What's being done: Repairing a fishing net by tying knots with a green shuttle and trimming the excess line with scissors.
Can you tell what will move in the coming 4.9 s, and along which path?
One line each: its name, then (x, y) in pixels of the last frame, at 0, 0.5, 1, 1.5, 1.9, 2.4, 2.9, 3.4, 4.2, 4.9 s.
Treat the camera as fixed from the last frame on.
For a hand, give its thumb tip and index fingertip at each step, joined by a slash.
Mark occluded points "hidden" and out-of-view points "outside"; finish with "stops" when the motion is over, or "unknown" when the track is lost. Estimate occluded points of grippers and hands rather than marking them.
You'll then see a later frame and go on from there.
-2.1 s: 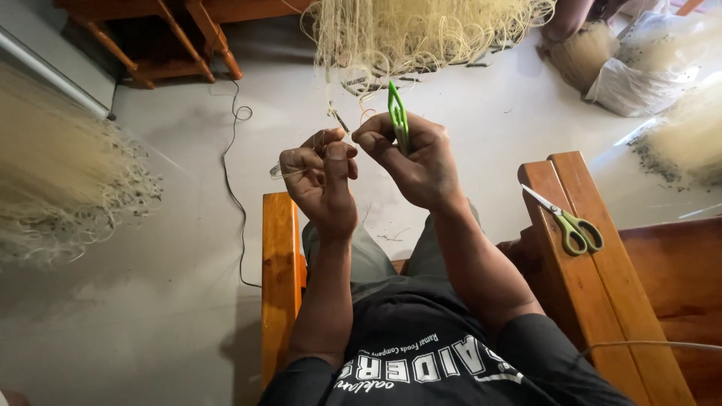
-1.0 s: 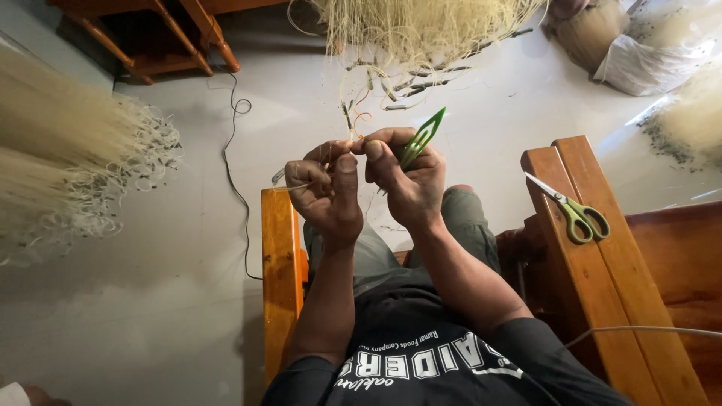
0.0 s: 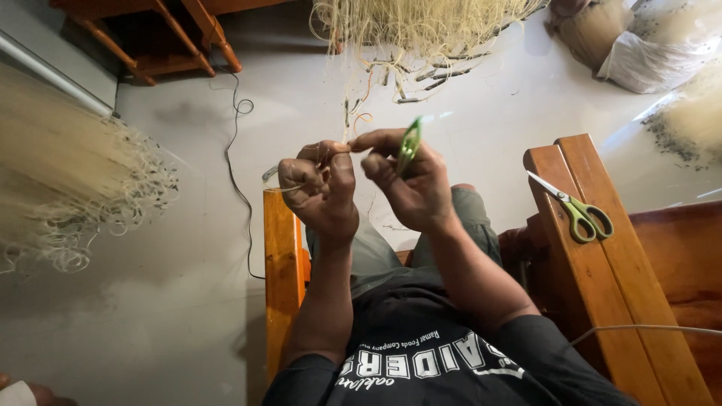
green netting shuttle: (408, 149) (386, 135) (344, 175) (371, 188) (384, 144) (424, 180) (416, 187) (394, 176) (422, 275) (396, 101)
pale nylon fishing net with sinkers: (406, 36) (405, 31) (416, 27) (410, 28) (416, 26) (412, 28) (402, 34) (404, 36) (408, 20) (394, 13)
left hand: (344, 156)/(320, 188) (345, 158)/(302, 181) (371, 147)/(327, 169) (339, 139)/(302, 158) (359, 143)/(320, 167) (348, 134)/(315, 158) (338, 125)/(310, 148) (352, 137)/(317, 155) (317, 150)/(312, 152) (316, 159)/(299, 166)
right hand: (363, 154)/(357, 139) (388, 127)/(384, 122) (352, 184)/(342, 180) (385, 197)/(370, 193) (393, 149)/(391, 125) (408, 183)/(403, 157) (403, 198)/(394, 198) (385, 178)/(389, 193) (388, 270)/(378, 261) (367, 110)/(375, 92)

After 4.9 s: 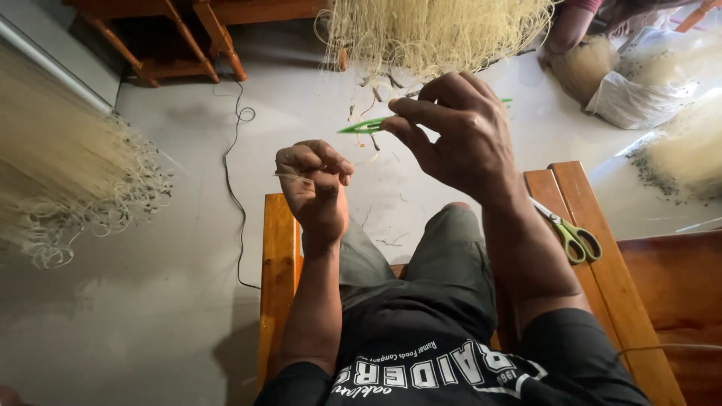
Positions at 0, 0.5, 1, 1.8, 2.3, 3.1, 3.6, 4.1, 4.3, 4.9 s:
green netting shuttle: (412, 117) (388, 143) (548, 273) (532, 244) (403, 187) (387, 140) (466, 284) (470, 287) (524, 274) (503, 211)
pale nylon fishing net with sinkers: (415, 38) (411, 41) (414, 46) (425, 44) (415, 41) (420, 42) (423, 45) (428, 47) (428, 46) (426, 37)
left hand: (331, 167)/(314, 172) (346, 160)/(349, 160) (352, 170)/(349, 151) (370, 130)/(333, 147) (302, 134)/(308, 140) (299, 153)/(342, 161) (319, 161)/(346, 154) (355, 152)/(333, 157) (361, 147)/(329, 158) (283, 132)/(258, 137)
right hand: (384, 124)/(393, 108) (367, 167)/(371, 138) (489, 254)/(491, 260) (474, 250)/(457, 243) (403, 218)/(388, 191) (372, 160)/(375, 129) (442, 268)/(438, 270) (437, 298)/(418, 284) (475, 280)/(457, 266) (456, 198)/(441, 188)

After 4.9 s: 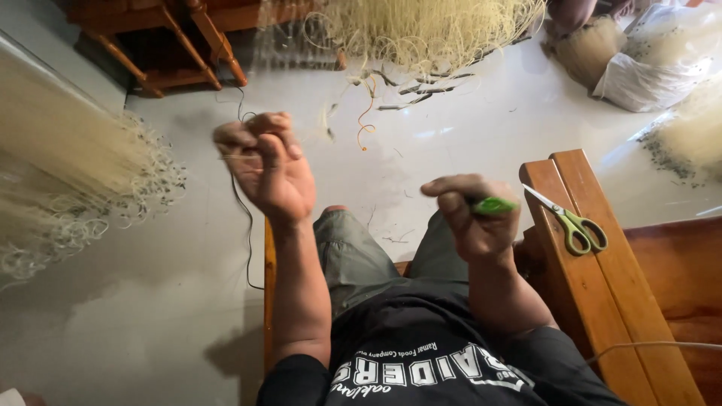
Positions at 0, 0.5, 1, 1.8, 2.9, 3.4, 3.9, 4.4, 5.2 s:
green netting shuttle: (490, 206) (401, 220) (389, 150) (357, 112) (607, 216) (520, 265) (363, 139) (348, 135) (378, 208)
pale nylon fishing net with sinkers: (404, 36) (387, 33) (395, 34) (414, 33) (409, 37) (399, 41) stops
left hand: (267, 139)/(244, 146) (168, 156)/(144, 157) (231, 139)/(207, 154) (327, 140)/(301, 157) (293, 128)/(257, 152) (292, 115)/(246, 147) (286, 154)/(277, 154) (287, 148)/(284, 152) (291, 133)/(258, 153)
right hand: (442, 195)/(427, 187) (378, 226)/(364, 205) (407, 150)/(379, 133) (341, 130)/(344, 86) (622, 253)/(646, 213) (523, 252)/(481, 243) (365, 136)/(364, 131) (356, 140)/(347, 122) (390, 218)/(387, 220)

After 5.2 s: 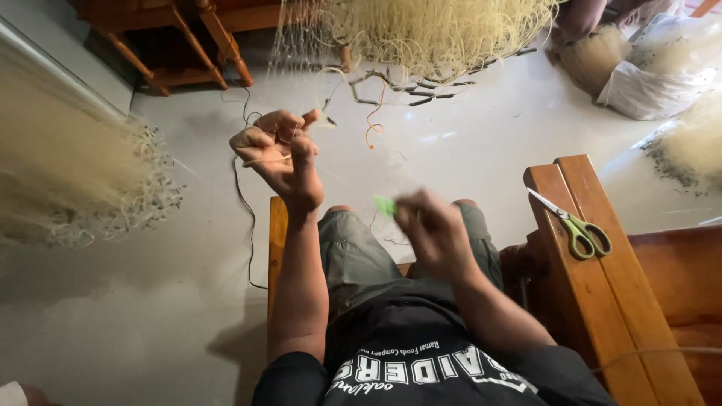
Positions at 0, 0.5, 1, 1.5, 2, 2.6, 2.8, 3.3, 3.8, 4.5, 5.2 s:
green netting shuttle: (387, 206) (354, 135) (359, 137) (409, 160) (381, 244) (415, 260) (461, 246) (414, 251) (391, 89) (579, 150) (425, 219)
pale nylon fishing net with sinkers: (408, 38) (409, 38) (410, 39) (398, 44) (403, 48) (407, 45) (408, 46) (411, 40) (395, 24) (413, 35) (417, 44)
left hand: (303, 129)/(269, 149) (283, 148)/(281, 150) (310, 142)/(295, 151) (286, 150)/(272, 156) (300, 166)/(281, 168) (319, 141)/(282, 159) (317, 132)/(283, 154) (335, 141)/(292, 163) (285, 126)/(276, 149) (327, 119)/(309, 138) (344, 118)/(304, 141)
right hand: (399, 216)/(396, 218) (362, 134)/(358, 131) (369, 148)/(368, 128) (398, 176)/(399, 150) (372, 242)/(361, 232) (389, 253)/(378, 249) (411, 232)/(400, 238) (422, 283)/(382, 223) (360, 97)/(366, 82) (607, 144)/(556, 120) (413, 223)/(411, 231)

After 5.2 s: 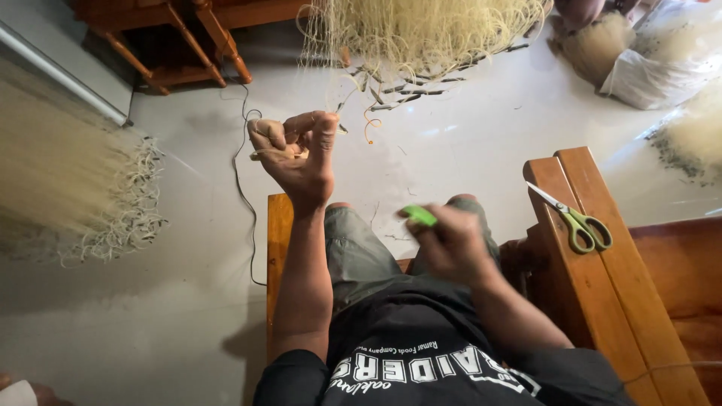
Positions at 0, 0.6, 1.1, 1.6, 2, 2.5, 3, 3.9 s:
green netting shuttle: (421, 217) (403, 251) (390, 84) (340, 65) (355, 59) (352, 156) (401, 165) (432, 189)
pale nylon fishing net with sinkers: (408, 38) (410, 36) (377, 18) (325, 23) (330, 22) (409, 20) (405, 30) (419, 35)
left hand: (335, 116)/(295, 141) (336, 126)/(287, 149) (261, 115)/(253, 148) (267, 117)/(258, 151) (272, 112)/(265, 144) (318, 108)/(300, 145) (296, 118)/(284, 146) (355, 132)/(312, 147)
right hand: (409, 221)/(407, 229) (387, 261)/(370, 236) (345, 115)/(353, 88) (321, 61)/(344, 49) (322, 67)/(344, 58) (338, 124)/(344, 131) (392, 188)/(388, 170) (404, 203)/(400, 192)

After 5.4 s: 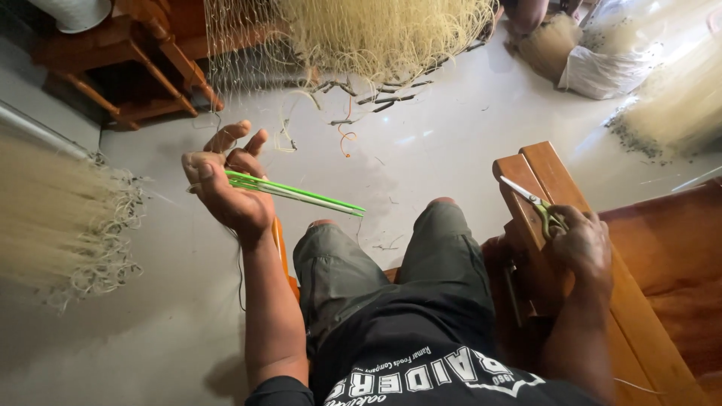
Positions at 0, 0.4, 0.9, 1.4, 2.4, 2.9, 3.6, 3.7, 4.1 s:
green netting shuttle: (288, 192) (291, 192) (321, 201) (333, 207) (268, 191) (278, 203) (422, 176) (448, 172) (486, 174)
green-handled scissors: (543, 210) (539, 207) (430, 141) (371, 138) (518, 178) (526, 200) (528, 207) stops
left hand: (205, 161)/(220, 169) (210, 164)/(223, 169) (242, 165)/(256, 169) (261, 172)/(273, 177) (173, 157)/(199, 139) (194, 161)/(220, 172) (347, 155)/(368, 151) (335, 150)/(349, 140) (363, 139)/(382, 130)
right hand: (558, 229)/(552, 208) (552, 233)/(549, 223) (435, 159)/(443, 122) (385, 145)/(373, 118) (529, 188)/(528, 176) (542, 210)/(537, 196) (426, 189)/(421, 175) (438, 177)/(427, 170) (472, 149)/(445, 128)

